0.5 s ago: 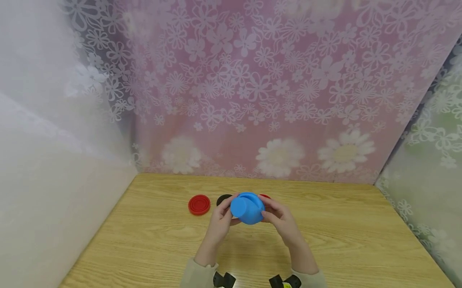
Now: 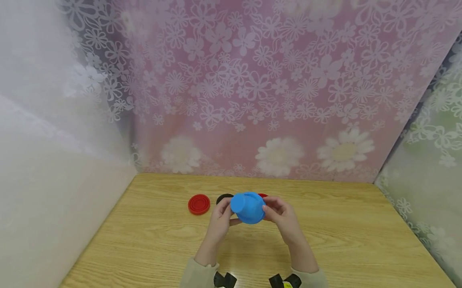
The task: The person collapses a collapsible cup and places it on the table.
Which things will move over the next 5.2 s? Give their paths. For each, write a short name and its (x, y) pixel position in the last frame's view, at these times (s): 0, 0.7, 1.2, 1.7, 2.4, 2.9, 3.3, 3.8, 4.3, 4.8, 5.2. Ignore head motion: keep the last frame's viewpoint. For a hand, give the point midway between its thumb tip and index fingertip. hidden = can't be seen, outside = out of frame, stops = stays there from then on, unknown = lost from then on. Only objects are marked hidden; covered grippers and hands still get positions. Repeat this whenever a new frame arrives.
blue collapsible cup: (248, 208) (252, 215) (245, 205) (250, 212) (249, 216) stops
right hand: (267, 204) (266, 202) (263, 202) (264, 200) (259, 201) (258, 204) stops

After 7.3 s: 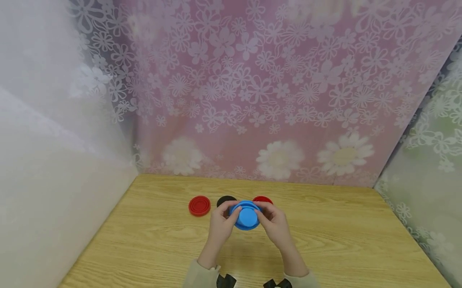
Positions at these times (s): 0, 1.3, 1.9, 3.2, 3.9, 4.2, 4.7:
blue collapsible cup: (246, 215) (245, 207) (246, 208) (248, 209) (244, 203) (245, 203) (247, 209)
left hand: (246, 205) (241, 201) (243, 201) (241, 206) (238, 196) (239, 198) (240, 204)
right hand: (258, 207) (259, 204) (260, 204) (266, 202) (259, 203) (262, 203) (263, 202)

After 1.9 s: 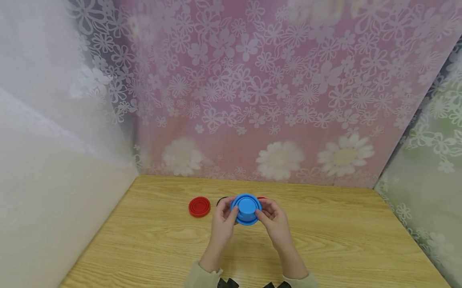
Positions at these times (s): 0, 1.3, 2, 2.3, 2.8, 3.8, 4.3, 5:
blue collapsible cup: (246, 209) (248, 210) (244, 204) (245, 204) (247, 210) (248, 221) stops
left hand: (242, 202) (241, 207) (238, 197) (239, 199) (240, 205) (251, 209) stops

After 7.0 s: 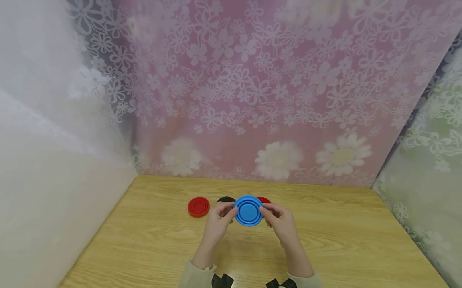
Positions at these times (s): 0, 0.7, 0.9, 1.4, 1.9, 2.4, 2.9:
blue collapsible cup: (248, 210) (248, 209) (248, 208) (249, 208) (249, 206) (263, 206) (285, 205)
left hand: (243, 206) (241, 205) (240, 204) (241, 206) (241, 203) (257, 205) (280, 206)
right hand: (265, 207) (265, 206) (265, 205) (266, 205) (267, 201) (279, 202) (301, 202)

